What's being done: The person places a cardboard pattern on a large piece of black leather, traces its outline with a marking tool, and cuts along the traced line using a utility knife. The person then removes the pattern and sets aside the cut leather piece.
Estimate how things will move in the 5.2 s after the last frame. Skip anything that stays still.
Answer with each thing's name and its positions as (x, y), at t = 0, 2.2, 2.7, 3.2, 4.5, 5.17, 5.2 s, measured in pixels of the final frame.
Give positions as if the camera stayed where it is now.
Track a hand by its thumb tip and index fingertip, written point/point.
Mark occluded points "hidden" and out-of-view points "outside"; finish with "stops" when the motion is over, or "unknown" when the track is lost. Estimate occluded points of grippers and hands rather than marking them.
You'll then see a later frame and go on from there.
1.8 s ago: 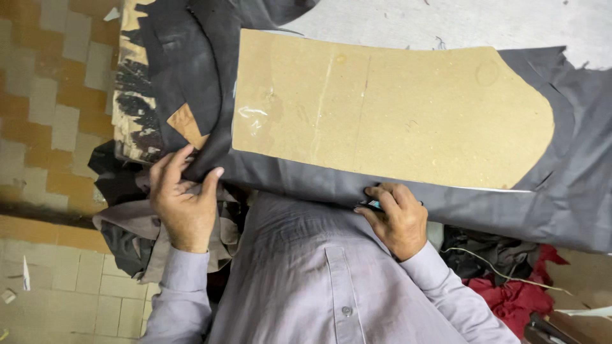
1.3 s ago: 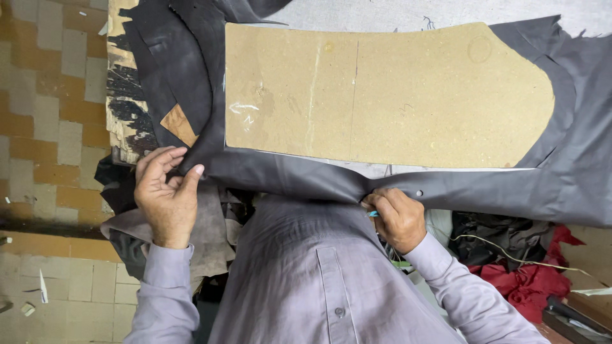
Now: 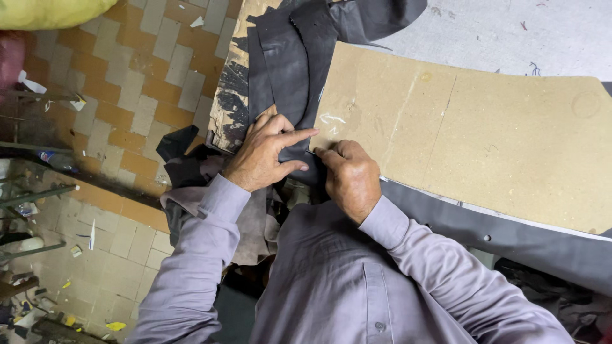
tan cardboard sleeve pattern: (469, 139) outside outside outside stops
large black leather hide: (459, 225) outside outside outside outside outside outside
sleeve-shaped leather piece: hidden (508, 138) (483, 136) (527, 151) outside outside outside
right hand: (331, 163)/(318, 150) outside outside outside outside outside outside

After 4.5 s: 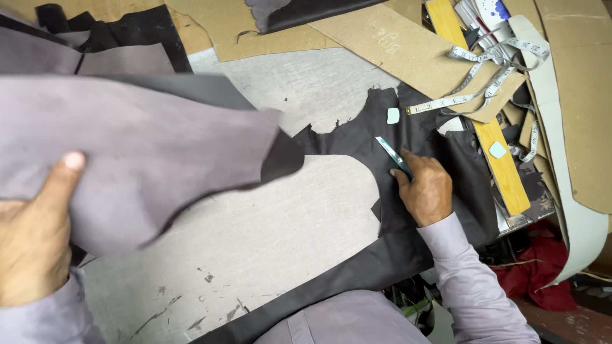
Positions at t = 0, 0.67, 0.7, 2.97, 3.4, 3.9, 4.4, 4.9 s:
teal utility knife: (395, 158) (347, 150) (347, 155) (352, 120) (329, 330) (379, 251) (416, 192) (439, 176)
large black leather hide: (459, 196) (436, 183) (436, 183) (308, 242) (358, 209) (494, 270) (98, 159) (150, 164)
sleeve-shaped leather piece: (134, 158) (171, 101) stops
narrow leather scrap strip: hidden hidden hidden outside outside outside outside (320, 248)
left hand: (84, 176)/(73, 199) (329, 137)/(318, 138) (328, 137)/(317, 139) (164, 336)/(164, 323) (218, 208)/(259, 204) (335, 123)/(339, 112) (4, 337)/(4, 333) (64, 342)/(57, 337)
right hand: (394, 171)/(403, 149) (347, 155)/(343, 135) (349, 158)/(344, 137) (324, 141)/(332, 146) outside/(294, 326) outside (420, 197)/(415, 189) (422, 172)/(426, 171)

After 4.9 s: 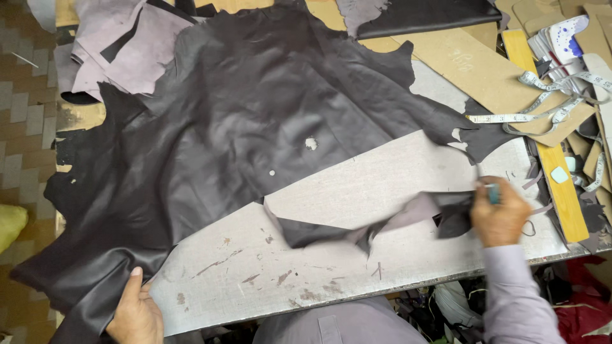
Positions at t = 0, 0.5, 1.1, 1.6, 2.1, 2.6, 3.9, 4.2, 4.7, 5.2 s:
teal utility knife: (492, 193) (583, 244) (489, 171) (505, 194) (483, 183) (461, 172) hidden (446, 175) stops
large black leather hide: (239, 129) (261, 185) (288, 192) (284, 201) (308, 188) (296, 194) (320, 124) stops
sleeve-shaped leather piece: (269, 80) (269, 80) (269, 80) (269, 80) (269, 80) (269, 80) (43, 23) (225, 190) (228, 203) (288, 198)
narrow leather scrap strip: (382, 225) (363, 280) stops
left hand: (135, 268)/(129, 262) (106, 283)/(109, 280) (121, 284)/(135, 283) (171, 316)/(189, 325) (99, 309)/(54, 315) (99, 322)/(63, 325) (166, 260)/(170, 233) (90, 299)/(137, 239) (205, 266)/(183, 235) (179, 303)/(124, 309)
right hand: (479, 183)/(483, 183) (556, 250)/(561, 243) (474, 168)/(491, 179) (474, 193)/(510, 202) (477, 217)/(498, 230) (442, 180)/(482, 160) (121, 40)/(74, 18) (298, 233)/(258, 220) (270, 174)/(270, 170) (410, 179)/(405, 180)

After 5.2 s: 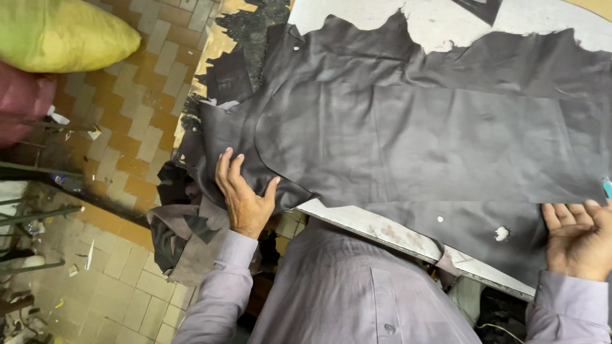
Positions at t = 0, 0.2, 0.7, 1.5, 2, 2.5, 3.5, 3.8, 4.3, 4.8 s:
teal utility knife: (607, 188) (607, 188) (607, 188) (607, 188) (607, 188) (607, 188) outside outside outside outside
large black leather hide: (402, 72) (402, 72) (402, 72) (402, 72) (402, 72) (402, 72) (402, 72) (402, 72) (402, 72) (495, 86)
sleeve-shaped leather piece: (411, 143) (409, 140) (419, 143) (417, 162) (388, 145) (402, 145) (398, 144) (399, 145) (401, 145) (380, 142)
left hand: (277, 178)/(242, 155) (277, 180)/(239, 160) (289, 179)/(293, 169) (308, 114)/(299, 96) (329, 134)/(310, 99) (348, 154)/(331, 101) (331, 189)/(327, 140) (334, 186)/(329, 138) (348, 183)/(338, 139) (317, 181)/(313, 140)
right hand: (594, 198)/(583, 196) (582, 193)/(578, 187) (559, 199)/(579, 181) (606, 170)/outside (535, 227)/(561, 219) (576, 230)/(589, 217) outside outside outside outside

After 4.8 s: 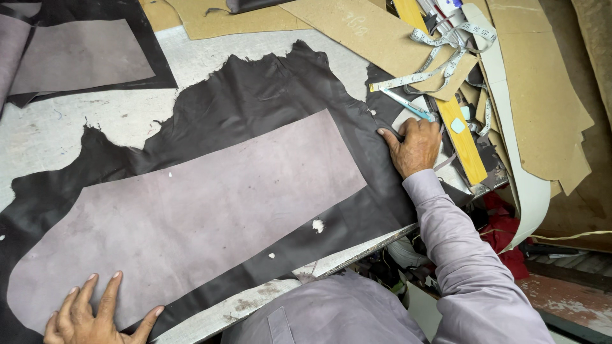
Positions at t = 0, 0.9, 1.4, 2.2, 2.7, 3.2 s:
large black leather hide: (239, 110) (232, 112) (232, 112) (232, 112) (232, 112) (206, 133)
sleeve-shaped leather piece: (191, 220) (194, 217) (211, 215) (200, 219) (190, 229) (206, 216)
left hand: (156, 310)/(114, 284) (158, 310)/(122, 281) (63, 315)/(40, 311) (52, 324)/(44, 318) (57, 324)/(48, 317) outside
right hand: (378, 133)/(403, 134) (346, 183)/(341, 163) (344, 177)/(338, 165) (343, 178)/(332, 168) (342, 180)/(336, 166) (296, 225)/(289, 216)

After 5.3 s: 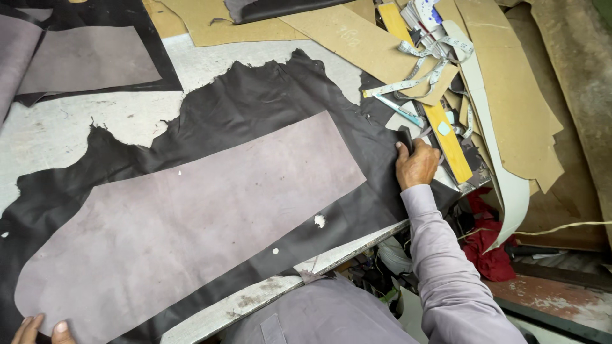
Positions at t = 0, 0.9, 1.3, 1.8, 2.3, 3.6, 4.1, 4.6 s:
teal utility knife: (400, 111) (400, 111) (400, 111) (400, 111) (400, 111) (384, 89) (169, 123) (54, 126)
large black leather hide: (239, 115) (245, 112) (238, 116) (241, 114) (228, 124) (228, 124) (228, 124) (119, 157)
sleeve-shaped leather piece: (191, 225) (205, 213) (213, 215) (208, 218) (203, 217) (226, 205) (214, 205) (216, 207)
left hand: (51, 306)/(30, 298) (95, 302)/(58, 306) (102, 300)/(60, 306) (97, 306)/(56, 313) (93, 317)/(56, 317) (106, 299)/(48, 298) (138, 253)/(87, 237) (172, 229)/(107, 196)
right hand: (398, 139)/(413, 138) (393, 114)/(398, 95) (320, 71)/(330, 70) (344, 82)/(348, 74) (360, 165)/(352, 155) (388, 97)/(386, 91) (172, 137)/(165, 114) (69, 139)/(68, 126)

